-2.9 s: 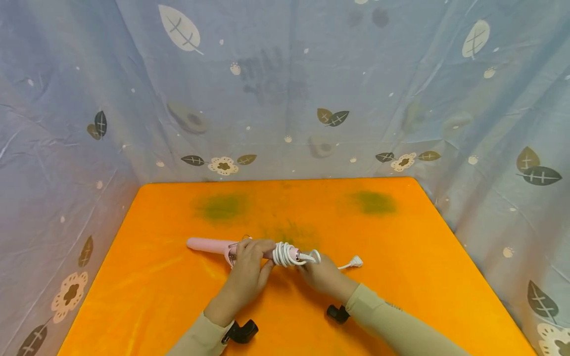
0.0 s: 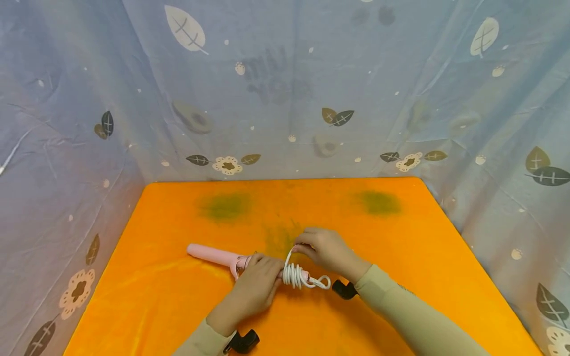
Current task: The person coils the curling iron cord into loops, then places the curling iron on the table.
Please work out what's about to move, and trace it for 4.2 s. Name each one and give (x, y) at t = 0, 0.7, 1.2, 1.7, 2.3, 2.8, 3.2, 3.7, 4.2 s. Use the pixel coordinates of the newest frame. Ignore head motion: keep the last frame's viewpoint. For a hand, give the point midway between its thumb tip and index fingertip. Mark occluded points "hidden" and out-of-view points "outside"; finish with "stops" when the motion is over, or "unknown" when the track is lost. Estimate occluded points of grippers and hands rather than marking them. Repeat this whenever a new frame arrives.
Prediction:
pink curling iron with white cord: (256, 267) (255, 259) (255, 258) (257, 250) (251, 240) (251, 251) (252, 260) (255, 262) hidden
left hand: (285, 276) (281, 260) (282, 259) (283, 248) (278, 235) (283, 250) (287, 264) (288, 270) unknown
right hand: (295, 252) (294, 261) (290, 258) (293, 257) (293, 261) (294, 270) (292, 266) (292, 260) unknown

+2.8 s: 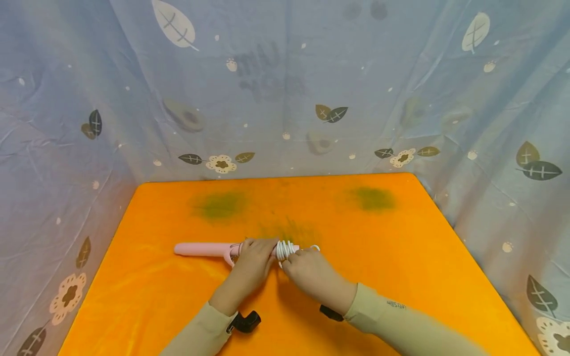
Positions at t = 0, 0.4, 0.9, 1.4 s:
pink curling iron with white cord: (246, 250) (247, 260) (250, 262) hidden
left hand: (279, 249) (283, 263) (284, 268) unknown

